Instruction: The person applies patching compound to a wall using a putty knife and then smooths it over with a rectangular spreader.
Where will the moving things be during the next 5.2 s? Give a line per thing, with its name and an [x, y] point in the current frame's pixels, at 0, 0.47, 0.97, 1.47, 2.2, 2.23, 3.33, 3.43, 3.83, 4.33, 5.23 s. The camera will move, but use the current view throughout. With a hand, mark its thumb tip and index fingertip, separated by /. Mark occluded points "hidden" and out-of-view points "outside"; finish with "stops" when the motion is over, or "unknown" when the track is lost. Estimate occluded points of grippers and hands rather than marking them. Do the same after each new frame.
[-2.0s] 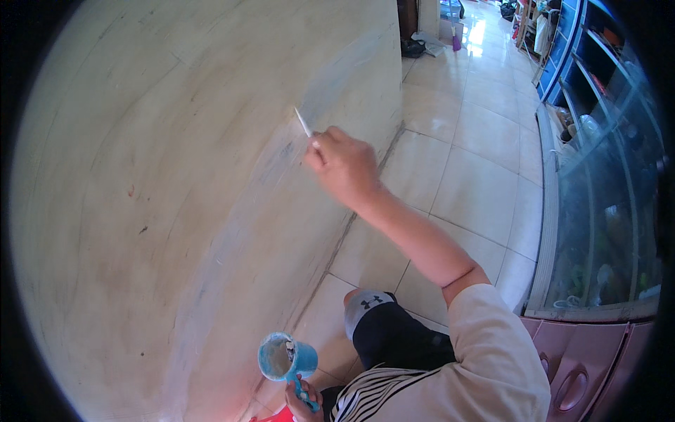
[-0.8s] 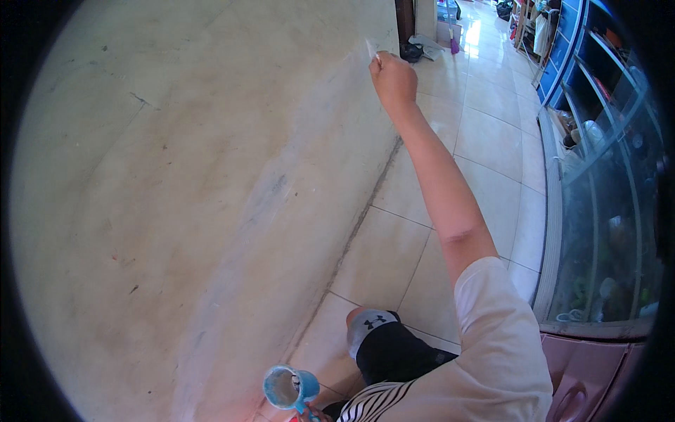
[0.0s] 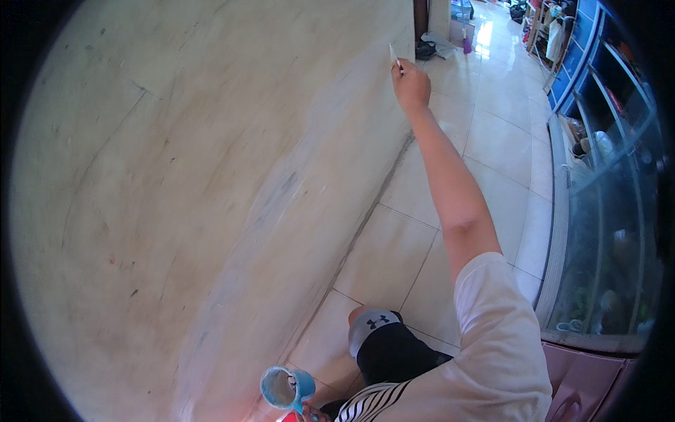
blue plastic dipper of patching compound with putty knife: [286, 387] [288, 387] [283, 410] [280, 414] [277, 419] [277, 420] [276, 419] [276, 419] [274, 420] [273, 420] [277, 414]
rectangular spreader with orange edge: [394, 55] [315, 169] [297, 256] [209, 325] [225, 289] [218, 292] [197, 357] [196, 375] [215, 391] [221, 367] [241, 325]
left hand: [297, 406]/[306, 404] [303, 415]/[313, 408] outside/[307, 421] outside stops
right hand: [395, 66]/[397, 65] [311, 197]/[315, 187] [310, 269]/[318, 270] [215, 341]/[220, 343] [224, 297]/[232, 298] [218, 304]/[227, 306] [211, 366]/[217, 371] [213, 382]/[219, 386] [225, 384]/[224, 379] [228, 361]/[230, 352] [254, 315]/[255, 305]

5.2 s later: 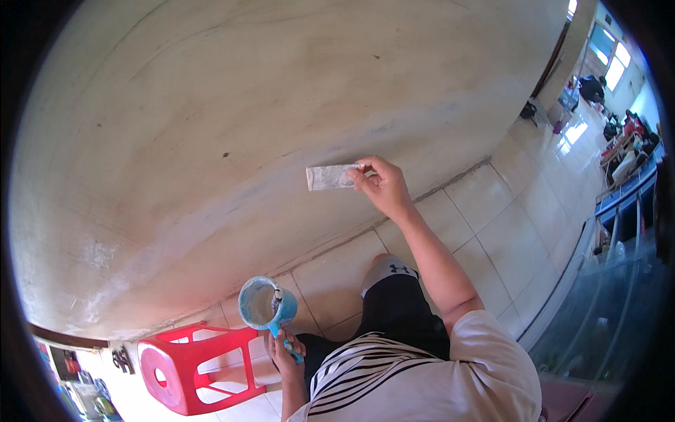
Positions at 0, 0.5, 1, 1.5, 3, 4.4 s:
blue plastic dipper of patching compound with putty knife: [265, 304] [272, 302] [274, 303] [277, 303] [278, 303] [267, 305]
rectangular spreader with orange edge: [332, 177] [453, 156] [449, 137] [449, 152] [451, 126] [202, 258]
left hand: [279, 332]/[282, 327] [281, 329]/[285, 325] [282, 330]/[286, 326] [282, 331]/[288, 328] [282, 330]/[287, 327] [293, 328]/[296, 325]
right hand: [356, 173]/[360, 167] [465, 162]/[463, 165] [442, 153]/[446, 149] [444, 165]/[447, 160] [441, 144]/[446, 137] [218, 255]/[218, 250]

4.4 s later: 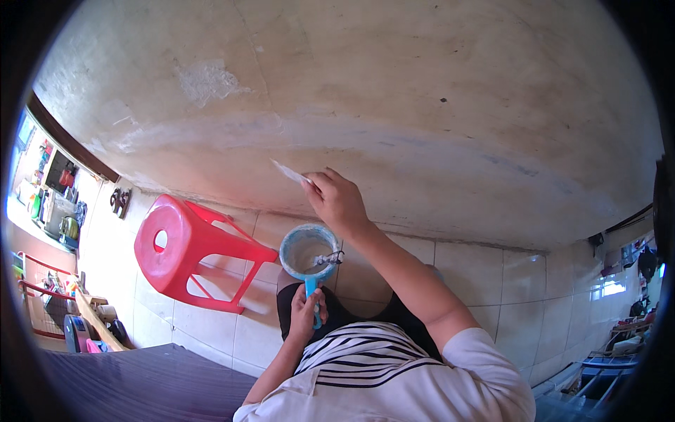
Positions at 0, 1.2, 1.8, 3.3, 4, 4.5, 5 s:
blue plastic dipper of patching compound with putty knife: [309, 253] [141, 225] [106, 264] [113, 261] stops
rectangular spreader with orange edge: [292, 174] [466, 176] [280, 142] [412, 148] [381, 151] [393, 166] [353, 122]
left hand: [317, 290]/[320, 288] [138, 263]/[147, 255] [117, 263]/[124, 268] [122, 262]/[128, 266] stops
right hand: [310, 182]/[314, 177] [478, 186]/[478, 190] [299, 150]/[313, 149] [432, 154]/[441, 159] [405, 162]/[412, 162] [414, 174]/[422, 179] [364, 122]/[382, 130]

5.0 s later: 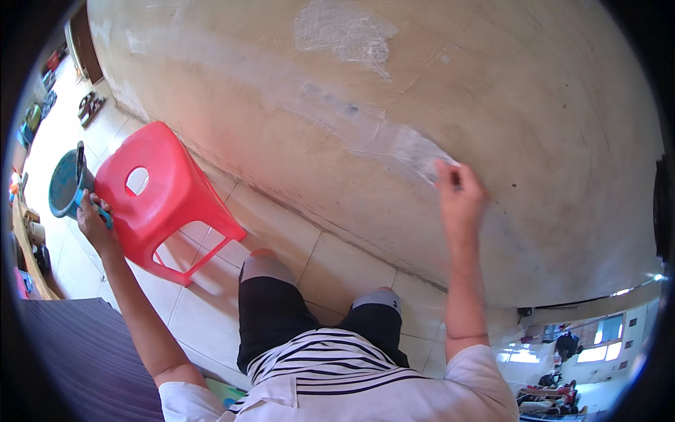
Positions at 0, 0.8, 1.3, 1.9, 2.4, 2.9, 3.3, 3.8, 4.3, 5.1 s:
rectangular spreader with orange edge: [424, 156] [403, 129] [449, 131] [456, 158] [457, 173] [421, 182] [423, 202] [491, 231] [462, 229] [459, 244]
right hand: [436, 163]/[443, 175] [415, 137]/[427, 153] [463, 138]/[470, 155] [459, 172]/[464, 186] [468, 184]/[471, 194] [438, 193]/[443, 200] [444, 217]/[448, 221] [496, 243]/[492, 248] [470, 240]/[466, 244] [468, 255]/[464, 259]

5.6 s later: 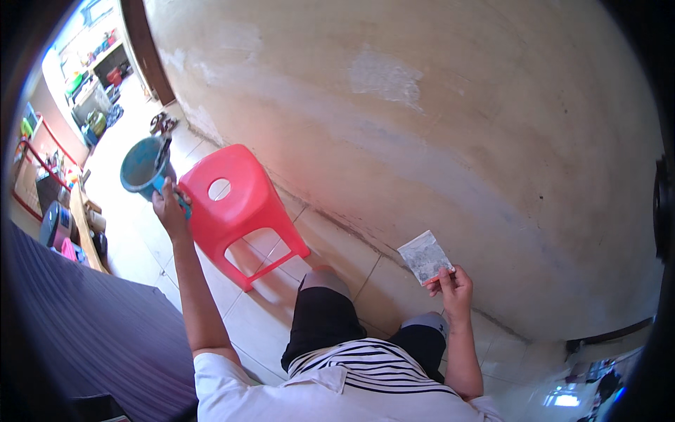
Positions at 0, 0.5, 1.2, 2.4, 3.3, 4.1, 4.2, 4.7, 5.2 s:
blue plastic dipper of patching compound with putty knife: [148, 169] [159, 179] [144, 197] [150, 188] stops
rectangular spreader with orange edge: [426, 257] [376, 197] [359, 96] [405, 102] [388, 81] [397, 17] [387, 16] [390, 11] [438, 11]
left hand: [166, 179]/[171, 188] [177, 209]/[184, 211] [164, 216]/[171, 227] [165, 180]/[172, 187] [172, 177]/[180, 184] stops
right hand: [442, 268]/[439, 274] [386, 207]/[393, 214] [369, 105]/[380, 115] [426, 94]/[445, 103] [389, 49]/[403, 45] outside [371, 1]/outside outside outside

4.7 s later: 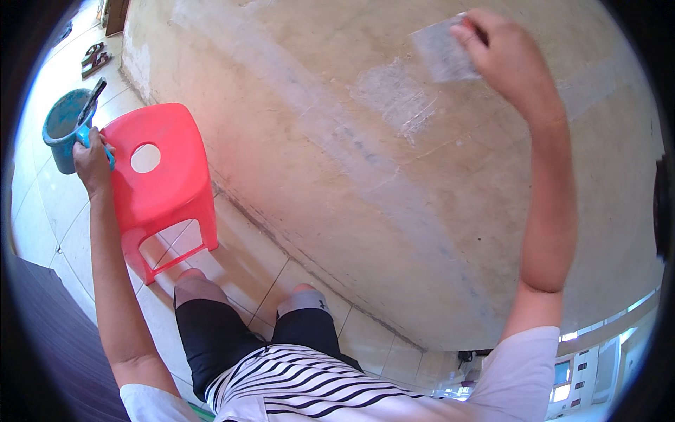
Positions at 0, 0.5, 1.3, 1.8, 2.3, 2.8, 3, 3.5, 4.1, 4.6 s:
rectangular spreader with orange edge: [447, 50] [482, 73] [401, 116] [382, 87] [379, 106] [257, 172] [251, 174] [212, 149] [207, 68] [249, 11]
right hand: [450, 33]/[459, 33] [489, 60]/[497, 62] [421, 97]/[427, 95] [397, 62]/[407, 63] [402, 100]/[412, 120] [282, 174]/[284, 185] [273, 178]/[275, 189] [229, 159]/[223, 159] [221, 71]/[228, 83] [255, 8]/[271, 9]

